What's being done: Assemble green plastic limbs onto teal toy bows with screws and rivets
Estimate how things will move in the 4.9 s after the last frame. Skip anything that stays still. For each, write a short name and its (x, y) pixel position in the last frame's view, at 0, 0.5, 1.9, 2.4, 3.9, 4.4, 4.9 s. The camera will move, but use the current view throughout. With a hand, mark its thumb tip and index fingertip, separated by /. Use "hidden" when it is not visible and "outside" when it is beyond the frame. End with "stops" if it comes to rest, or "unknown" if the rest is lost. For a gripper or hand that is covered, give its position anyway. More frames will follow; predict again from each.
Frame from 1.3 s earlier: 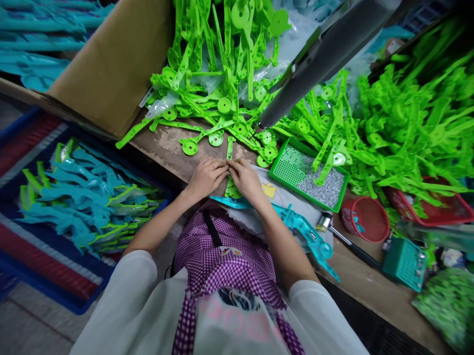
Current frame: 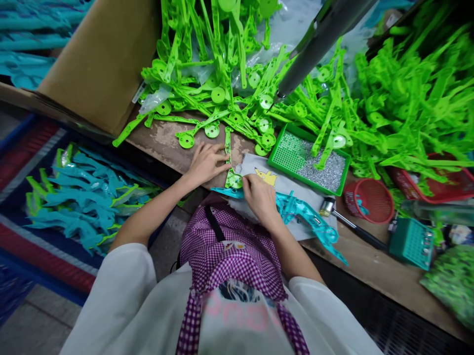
teal toy bow body: (289, 206) (289, 206) (294, 204) (294, 204) (299, 208) (298, 207) (297, 203)
green plastic limb, inner half: (230, 162) (230, 161) (237, 159) (236, 158) (239, 158) stops
left hand: (230, 166)/(231, 159) (230, 166)/(231, 158) (231, 183)/(245, 194) (228, 185)/(247, 193) (232, 186)/(247, 199) (231, 185)/(243, 196) (233, 184)/(246, 195)
right hand: (244, 179)/(242, 181) (246, 188)/(238, 179) (260, 198)/(249, 193) (259, 184)/(258, 185) (273, 190)/(271, 193) (273, 191)/(272, 191) (260, 196)/(253, 188)

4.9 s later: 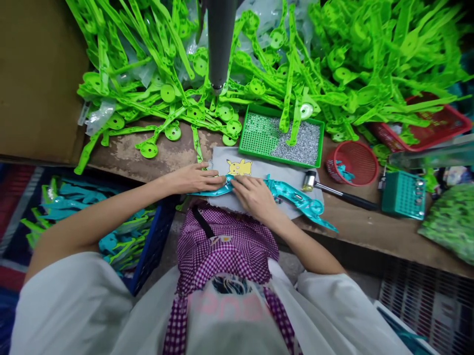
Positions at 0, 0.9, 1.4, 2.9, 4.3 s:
translucent plastic blade insert: hidden hidden hidden (166, 146) (177, 145)
left hand: (208, 183)/(223, 191) (177, 155)/(185, 143) (171, 147)/(174, 139) (161, 181)/(153, 178) (187, 159)/(181, 156)
right hand: (234, 190)/(229, 183) (240, 181)/(233, 177) (254, 78)/(246, 80) (159, 152)/(159, 146) (197, 146)/(200, 151)

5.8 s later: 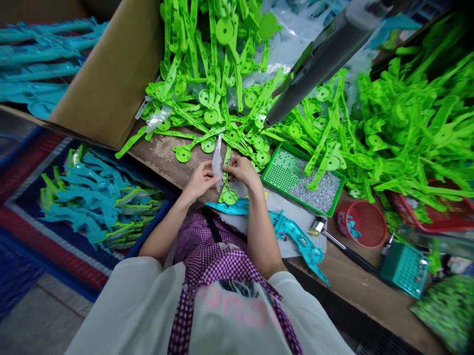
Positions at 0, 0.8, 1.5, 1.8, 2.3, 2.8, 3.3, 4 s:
translucent plastic blade insert: (217, 163) (218, 166) (217, 168) (219, 170) (223, 170) (223, 169) (222, 175) (218, 177)
left hand: (224, 178)/(214, 164) (222, 180)/(213, 167) (223, 185)/(213, 171) (224, 186)/(215, 172) (227, 187)/(218, 172) (226, 188)/(218, 166) (219, 186)/(219, 174) (219, 158)/(214, 147)
right hand: (222, 168)/(228, 168) (235, 180)/(230, 178) (227, 184)/(228, 183) (232, 182)/(228, 181) (232, 182)/(228, 180) (230, 184)/(226, 181) (227, 187)/(223, 181) (223, 190)/(218, 184)

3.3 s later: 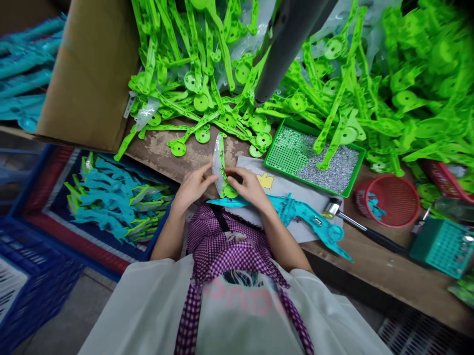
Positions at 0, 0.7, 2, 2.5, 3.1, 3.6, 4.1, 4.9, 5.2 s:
green plastic limb, inner half: (224, 171) (221, 169) (221, 168) (213, 183) stops
translucent plastic blade insert: (217, 166) (215, 168) (216, 174) (210, 177) stops
green plastic limb, cover half: (183, 128) (183, 128) (183, 128) (183, 128) (183, 128) (179, 128) (195, 132) (232, 176) (209, 189)
green plastic limb with disc end: (194, 130) (194, 130) (194, 130) (191, 130) (189, 138) (181, 133) (172, 132) (172, 123) (172, 123)
left hand: (217, 178)/(216, 165) (215, 147)/(209, 137) (216, 149)/(217, 149) (184, 146)/(168, 137) (189, 166)/(176, 154) (175, 157)/(164, 149) (171, 156)/(161, 153) (217, 145)/(211, 131) (205, 166)/(198, 152)
right hand: (226, 178)/(221, 171) (222, 181)/(216, 175) (221, 182)/(213, 177) (208, 152)/(197, 143) (220, 202)/(211, 200) (206, 149)/(205, 149) (203, 146)/(202, 143) (254, 192)/(260, 180) (221, 227)/(216, 211)

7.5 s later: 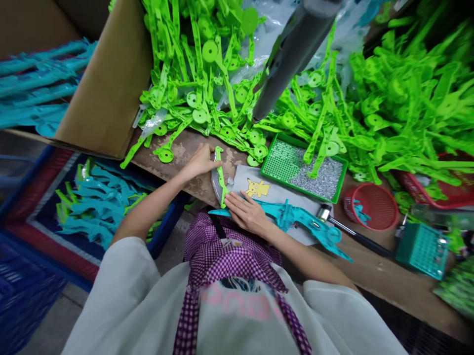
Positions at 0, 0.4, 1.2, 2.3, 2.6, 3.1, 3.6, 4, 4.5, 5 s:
gray electric screwdriver: (295, 54) (295, 54) (295, 54) (295, 54) (312, 90) (330, 110) (334, 117) (376, 109) (240, 96) (233, 96)
right hand: (231, 212)/(222, 202) (231, 213)/(221, 202) (232, 213)/(221, 202) (259, 117)/(296, 67) (279, 101)/(271, 99) (316, 112)/(293, 116) (318, 117)/(292, 116) (352, 116)/(306, 114) (228, 101)/(212, 112) (216, 105)/(206, 113)

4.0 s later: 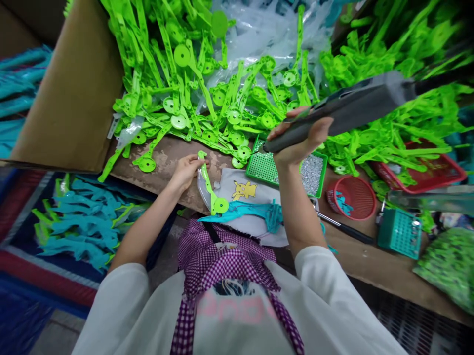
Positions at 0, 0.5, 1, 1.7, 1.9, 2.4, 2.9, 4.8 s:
translucent plastic blade insert: (203, 185) (202, 186) (202, 186) (201, 184) (199, 183) (205, 177) (206, 176) (204, 185)
green plastic limb, cover half: (210, 186) (210, 187) (210, 187) (209, 186) (207, 190) (212, 184) (212, 183) (216, 196)
gray electric screwdriver: (337, 111) (210, 105) (204, 104) (298, 94) (314, 123) (315, 120) (313, 120) (204, 161)
left hand: (206, 160)/(203, 159) (209, 158)/(205, 160) (209, 157)/(207, 158) (206, 165)/(200, 156) (206, 186)/(200, 169) (217, 190)/(210, 177) (218, 189)/(210, 180) (218, 191)/(205, 172)
right hand: (318, 118)/(279, 117) (199, 110)/(188, 120) (190, 113)/(183, 120) (273, 109)/(247, 112) (301, 128)/(282, 130) (302, 121)/(283, 125) (301, 121)/(282, 125) (193, 171)/(199, 169)

